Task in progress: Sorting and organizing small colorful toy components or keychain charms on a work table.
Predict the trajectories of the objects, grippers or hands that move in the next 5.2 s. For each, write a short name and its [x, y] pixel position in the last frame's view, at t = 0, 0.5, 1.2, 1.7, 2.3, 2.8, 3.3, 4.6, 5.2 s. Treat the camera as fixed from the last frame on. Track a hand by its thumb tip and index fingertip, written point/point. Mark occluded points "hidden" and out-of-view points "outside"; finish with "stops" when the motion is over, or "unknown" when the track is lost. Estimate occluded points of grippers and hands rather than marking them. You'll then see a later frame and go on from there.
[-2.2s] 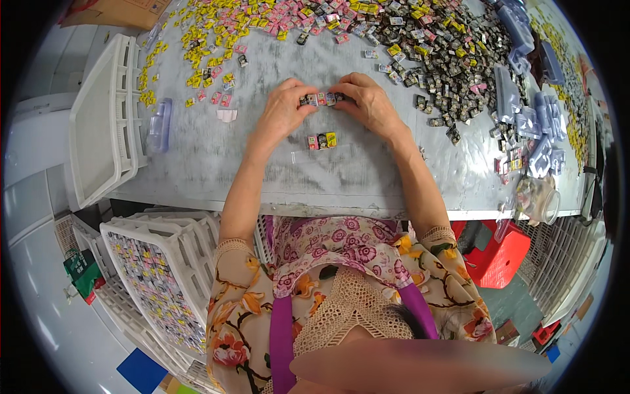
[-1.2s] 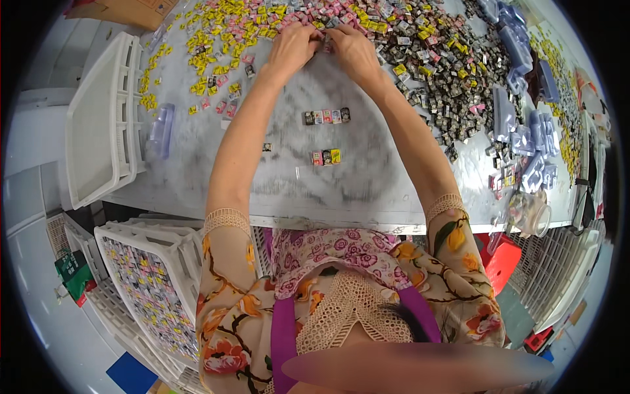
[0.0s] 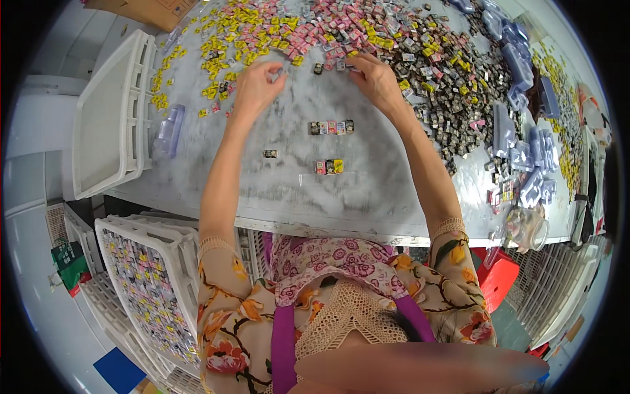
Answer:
small pale blue block: [279, 70] [290, 114] [304, 125] [304, 126] [299, 125] hidden hidden hidden hidden
left hand: [287, 77]/[281, 65] [290, 122]/[292, 109] [302, 132]/[303, 119] [303, 135]/[305, 120] [297, 131]/[297, 118] [287, 115]/[286, 93] [328, 141]/[328, 117] [265, 114]/[260, 97] [230, 82]/[229, 77]
right hand: [351, 74]/[346, 62] [288, 41]/[291, 33] [367, 129]/[363, 114] [362, 133]/[360, 118] [361, 134]/[360, 116] [362, 135]/[362, 115] [353, 136]/[352, 114] [363, 125]/[364, 108] [373, 119]/[371, 107]

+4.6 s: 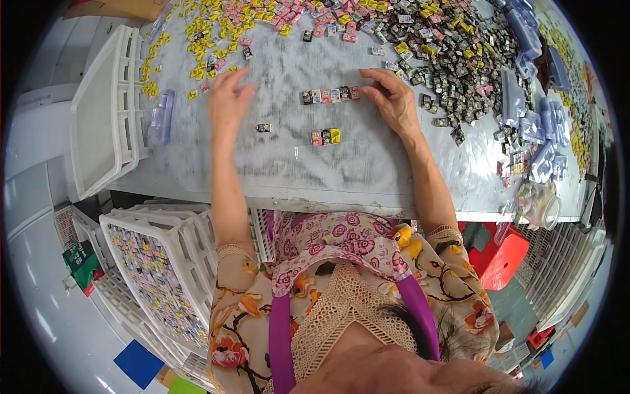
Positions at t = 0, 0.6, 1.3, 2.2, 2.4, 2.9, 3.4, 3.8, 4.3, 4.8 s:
small black patterned block: [263, 128] [263, 128] [263, 128] [263, 128] [263, 128] [263, 128] [263, 128] [263, 128] [259, 120] [252, 110]
left hand: [258, 89]/[251, 72] [219, 60]/[218, 56] [217, 41]/[216, 34] [246, 23]/[244, 8] [256, 20]/[254, 9] [255, 21]/[253, 12] [248, 30]/[247, 20] [263, 124]/[262, 108] [261, 124]/[257, 116] [251, 116]/[248, 106]
right hand: [361, 92]/[362, 75] [373, 86]/[370, 74] [369, 89]/[366, 77] [369, 87]/[365, 78] [370, 87]/[366, 78] [370, 86]/[366, 76] [369, 86]/[363, 76] [395, 72]/[390, 64] [402, 92]/[393, 111] [383, 111]/[385, 125]

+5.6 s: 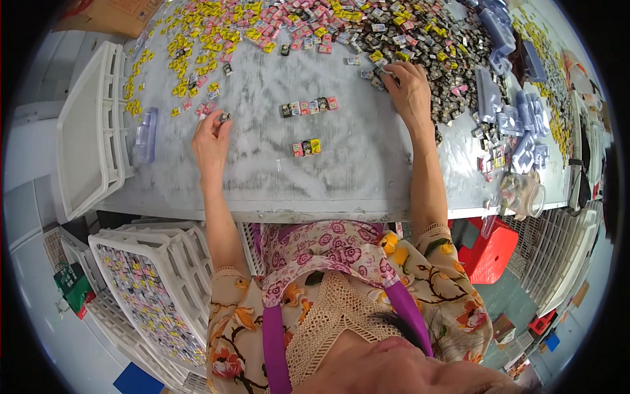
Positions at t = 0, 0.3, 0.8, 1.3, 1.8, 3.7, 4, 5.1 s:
small pink block: [332, 102] [332, 102] [332, 102] [332, 102] [332, 102] [332, 102] [332, 104] [332, 116]
small black block: hidden hidden hidden hidden [392, 98] [339, 97] [341, 99] hidden
left hand: [227, 123]/[219, 111] [228, 124]/[220, 112] [225, 124]/[222, 113] [225, 125]/[220, 114] [223, 125]/[219, 115] [255, 129]/[252, 112] [292, 120]/[289, 97] [303, 128]/[299, 112]
right hand: [388, 76]/[388, 68] [385, 84]/[384, 72] [420, 99]/[419, 88] [408, 112]/[411, 100] [389, 106]/[392, 92] [343, 107]/[339, 92] [346, 108]/[341, 92] [333, 126]/[328, 109]

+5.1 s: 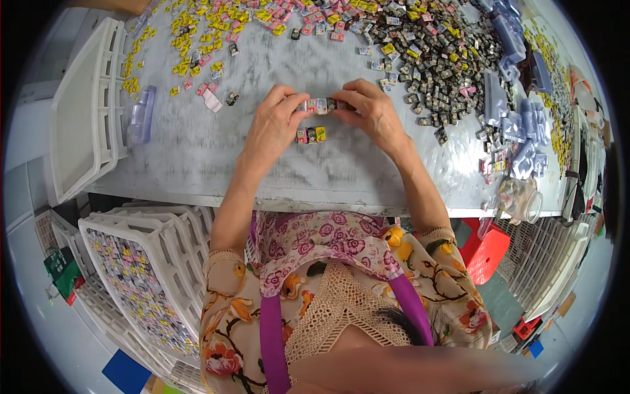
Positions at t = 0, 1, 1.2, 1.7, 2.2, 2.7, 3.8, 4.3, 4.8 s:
row of small black, white and pink blocks: [311, 105] [305, 146] [304, 145] [305, 142] [304, 142] [304, 142] [299, 159] [299, 159] [288, 179]
clear blister tray with pink, black and yellow blocks: [311, 136] [311, 136] [311, 136] [311, 136] [310, 128] [309, 129] [300, 143] [301, 142] [283, 162]
small pink block: [341, 104] [331, 146] [331, 143] [330, 140] [328, 139] [328, 138] [322, 146] [322, 144] [305, 157]
small black block: hidden hidden [341, 142] [339, 137] [337, 135] [338, 138] [331, 142] [329, 139] [311, 149]
left hand: [308, 115]/[306, 98] [299, 155]/[295, 141] [304, 156]/[297, 142] [310, 152]/[306, 145] [319, 148]/[314, 143] [288, 149]/[285, 132] [296, 151]/[292, 118] [300, 146]/[301, 124] [279, 170]/[280, 148]
right hand: [340, 115]/[336, 97] [330, 158]/[330, 139] [329, 155]/[330, 128] [332, 153]/[331, 120] [339, 144]/[336, 122] [335, 156]/[336, 120] [329, 150]/[325, 120] [329, 144]/[327, 121] [305, 136]/[301, 140]

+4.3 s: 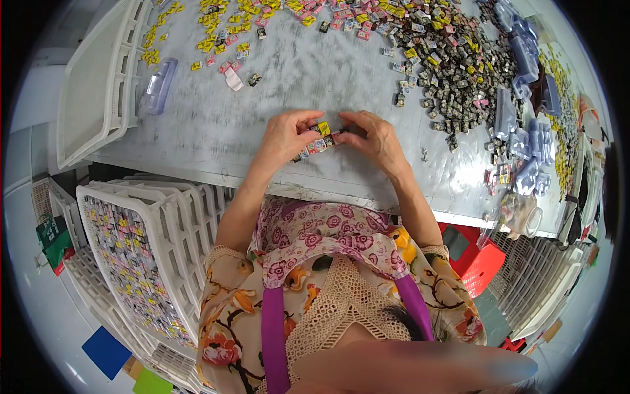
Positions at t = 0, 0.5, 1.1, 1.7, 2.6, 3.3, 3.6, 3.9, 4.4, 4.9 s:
row of small black, white and pink blocks: [311, 149] [300, 167] [163, 310] [158, 320] hidden hidden hidden hidden hidden hidden
clear blister tray with pink, black and yellow blocks: [316, 132] [297, 149] [150, 310] [154, 321] hidden hidden hidden hidden hidden hidden
small pink block: [336, 137] [320, 147] hidden hidden hidden hidden hidden hidden hidden hidden
small black block: [344, 133] [327, 139] hidden hidden hidden hidden hidden hidden hidden hidden
clear plastic blister tray: hidden hidden hidden hidden hidden [159, 83] [148, 87] [192, 101] [326, 155] [330, 153]
small black block: [400, 100] [400, 100] [400, 100] [400, 100] [400, 100] [400, 100] [400, 100] [400, 100] [402, 99] [339, 70]
left hand: [314, 136]/[317, 116] [292, 156]/[295, 135] [155, 320]/[146, 310] [152, 329]/[150, 326] [140, 101]/[140, 95] [158, 93]/[156, 95] [149, 97]/[147, 98] [228, 109]/[227, 104] [328, 127]/[324, 120] [298, 26]/[306, 20]
right hand: [343, 138]/[343, 115] [323, 125]/[317, 129] [251, 149]/[245, 146] [308, 93]/[303, 88] [297, 134]/[291, 128] [449, 114]/[449, 107] [462, 119]/[464, 112] [432, 120]/[435, 107] [403, 105]/[408, 90] [336, 55]/[334, 42]

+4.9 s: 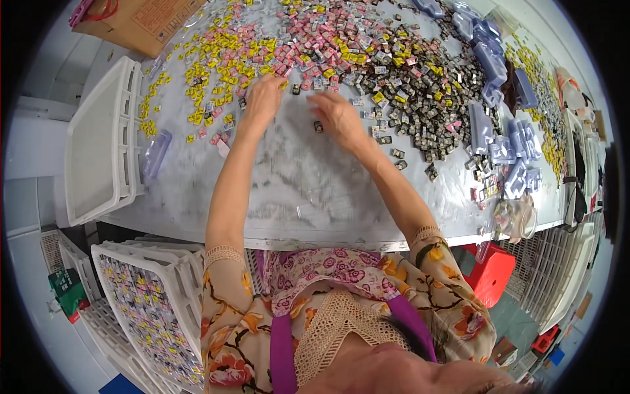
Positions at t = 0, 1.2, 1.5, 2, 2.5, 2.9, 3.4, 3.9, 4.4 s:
small black block: [318, 126] [318, 126] [317, 119] [319, 140] [330, 194] [329, 192] stops
small pink block: hidden [300, 109] [302, 110] [310, 139] [323, 195] stops
small yellow block: [282, 85] [284, 98] [294, 106] [302, 138] [317, 197] [314, 196] stops
small gray block: hidden hidden hidden hidden hidden [376, 132] [374, 133] [330, 131] [320, 139]
small black block: hidden hidden hidden hidden hidden [386, 140] [385, 140] [356, 137] [330, 135]
left hand: [277, 88]/[284, 80] [283, 103]/[285, 91] [296, 117]/[299, 101] [308, 144]/[307, 132] [321, 200]/[319, 188] [317, 200]/[317, 188] [366, 136]/[372, 127] [329, 135]/[335, 123] [323, 146]/[326, 127]
right hand: [314, 113]/[310, 100] [327, 106]/[321, 93] [320, 129]/[318, 110] [321, 148]/[320, 134] [335, 202]/[331, 187] [337, 196]/[335, 180] [389, 146]/[389, 133] [355, 144]/[357, 132] [377, 114]/[377, 102]

